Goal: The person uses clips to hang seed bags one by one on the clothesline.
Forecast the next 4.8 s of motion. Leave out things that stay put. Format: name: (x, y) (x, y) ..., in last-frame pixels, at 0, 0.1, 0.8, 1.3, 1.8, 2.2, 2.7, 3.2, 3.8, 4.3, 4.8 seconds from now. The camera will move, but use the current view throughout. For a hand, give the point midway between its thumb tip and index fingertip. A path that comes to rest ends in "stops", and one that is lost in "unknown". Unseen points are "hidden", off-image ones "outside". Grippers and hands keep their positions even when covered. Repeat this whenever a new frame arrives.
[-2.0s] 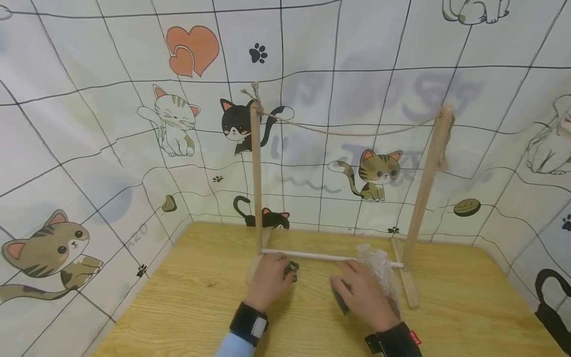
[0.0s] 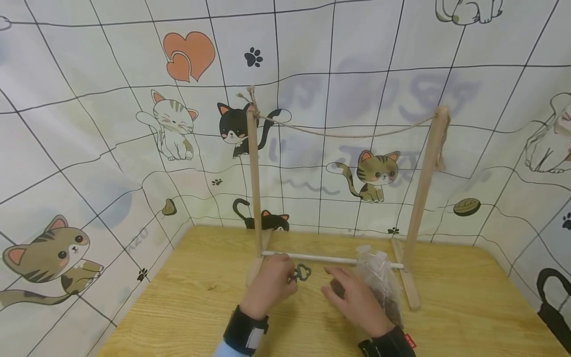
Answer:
green plastic clip: (302, 273) (306, 277) (318, 288) (318, 280) (310, 276) (307, 273) (304, 272) (302, 270) (298, 270) (294, 261) (284, 192)
mesh bag of black seeds: (337, 288) (337, 288) (337, 288) (337, 288) (337, 288) (337, 288) (345, 289) (343, 290) (342, 293) (342, 289) (330, 247)
left hand: (294, 284) (296, 287) (312, 290) (320, 279) (316, 277) (311, 275) (310, 272) (308, 272) (303, 270) (297, 256) (287, 185)
right hand: (325, 277) (323, 279) (318, 290) (321, 282) (330, 275) (371, 263) (373, 265) (362, 274) (360, 281) (349, 263) (337, 223)

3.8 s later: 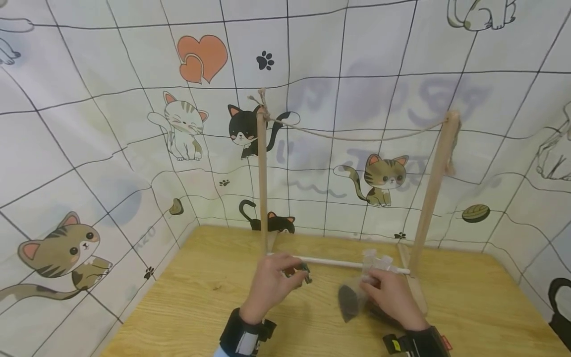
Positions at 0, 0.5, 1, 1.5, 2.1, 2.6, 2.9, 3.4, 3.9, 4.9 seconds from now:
green plastic clip: (305, 272) (301, 262) (293, 193) (291, 127) (289, 125) (291, 131) (290, 133) (292, 133) (293, 140) (298, 145)
mesh bag of black seeds: (352, 296) (352, 291) (341, 247) (323, 205) (309, 172) (302, 158) (299, 156) (297, 159) (298, 166) (300, 169)
left hand: (310, 272) (305, 258) (296, 186) (292, 115) (291, 111) (293, 115) (293, 117) (297, 125) (295, 131) (282, 189)
right hand: (367, 285) (356, 267) (345, 226) (327, 178) (313, 144) (303, 128) (301, 128) (303, 133) (304, 141) (373, 189)

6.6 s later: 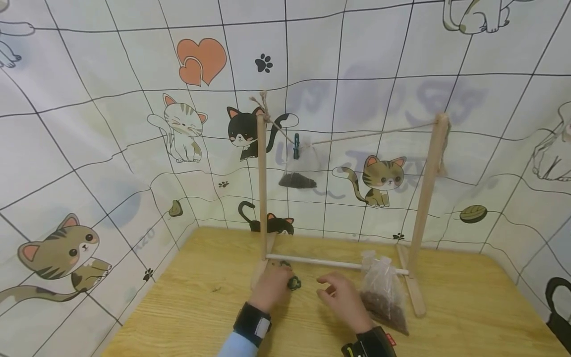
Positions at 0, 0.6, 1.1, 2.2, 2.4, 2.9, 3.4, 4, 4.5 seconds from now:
green plastic clip: (294, 283) (295, 283) (306, 276) (322, 276) (322, 275) (314, 270) stops
mesh bag of reddish-brown seeds: (380, 292) (380, 292) (380, 292) (380, 292) (380, 292) (380, 292) (375, 288) (368, 289) (363, 292)
left hand: (293, 284) (292, 284) (304, 277) (320, 273) (322, 276) (317, 272) stops
right hand: (321, 285) (318, 289) (325, 276) (334, 281) (332, 283) (346, 272) (391, 264) (378, 267) (373, 273)

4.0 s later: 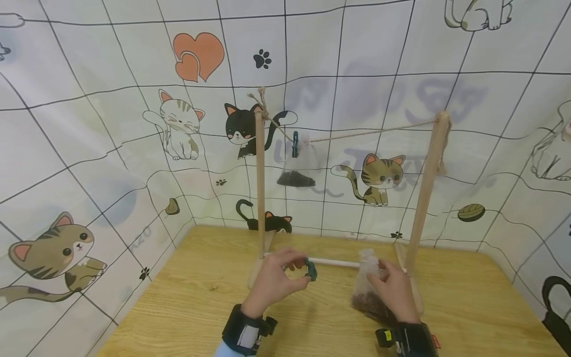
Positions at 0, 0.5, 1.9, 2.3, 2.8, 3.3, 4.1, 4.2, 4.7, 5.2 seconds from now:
green plastic clip: (311, 269) (312, 269) (317, 236) (320, 175) (324, 136) (321, 136) (325, 144) (325, 145) (325, 146) (325, 151)
mesh bag of reddish-brown seeds: (368, 291) (364, 293) (349, 256) (343, 220) (338, 193) (340, 174) (331, 168) (331, 168) (330, 175) (327, 179)
left hand: (314, 270) (313, 271) (321, 234) (324, 170) (329, 126) (325, 123) (330, 130) (331, 132) (323, 144) (303, 168)
right hand: (377, 266) (372, 272) (358, 242) (354, 203) (348, 177) (348, 155) (337, 147) (337, 148) (340, 154) (363, 170)

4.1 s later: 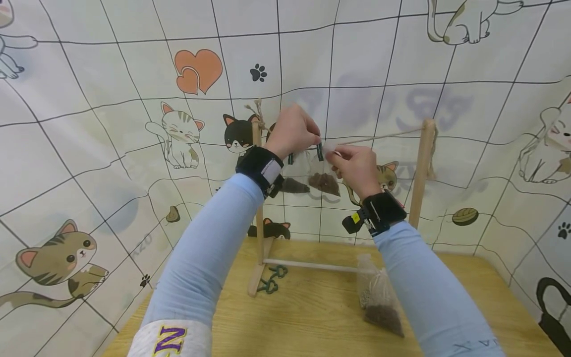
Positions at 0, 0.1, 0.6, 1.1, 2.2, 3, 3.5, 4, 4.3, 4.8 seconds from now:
left hand: (323, 138) (324, 139) (316, 151) (297, 173) (288, 263) (277, 279) (270, 288) (268, 292) (268, 293) (278, 294)
right hand: (330, 154) (330, 155) (333, 160) (355, 175) (360, 257) (339, 279) (323, 287) (316, 293) stops

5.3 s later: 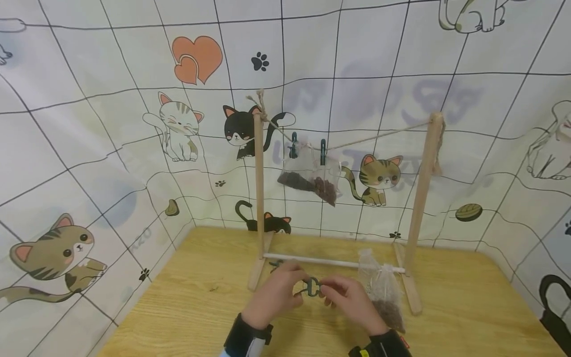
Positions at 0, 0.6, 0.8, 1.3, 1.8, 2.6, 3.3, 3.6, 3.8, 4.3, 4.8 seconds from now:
green plastic clip: (310, 287) (318, 286) (319, 285) (319, 285) (312, 280) (313, 284) (345, 224) (349, 173) (351, 150) (351, 139) (355, 147)
mesh bag of brown seeds: (386, 300) (386, 300) (386, 300) (386, 300) (383, 301) (383, 303) (383, 247) (380, 215) (373, 200) (366, 176) (361, 173)
left hand: (309, 290) (319, 283) (320, 281) (321, 286) (316, 283) (318, 287) (349, 221) (354, 166) (356, 140) (355, 125) (358, 132)
right hand: (324, 285) (329, 285) (328, 284) (331, 282) (396, 267) (390, 280) (390, 224) (386, 192) (379, 177) (371, 150) (366, 147)

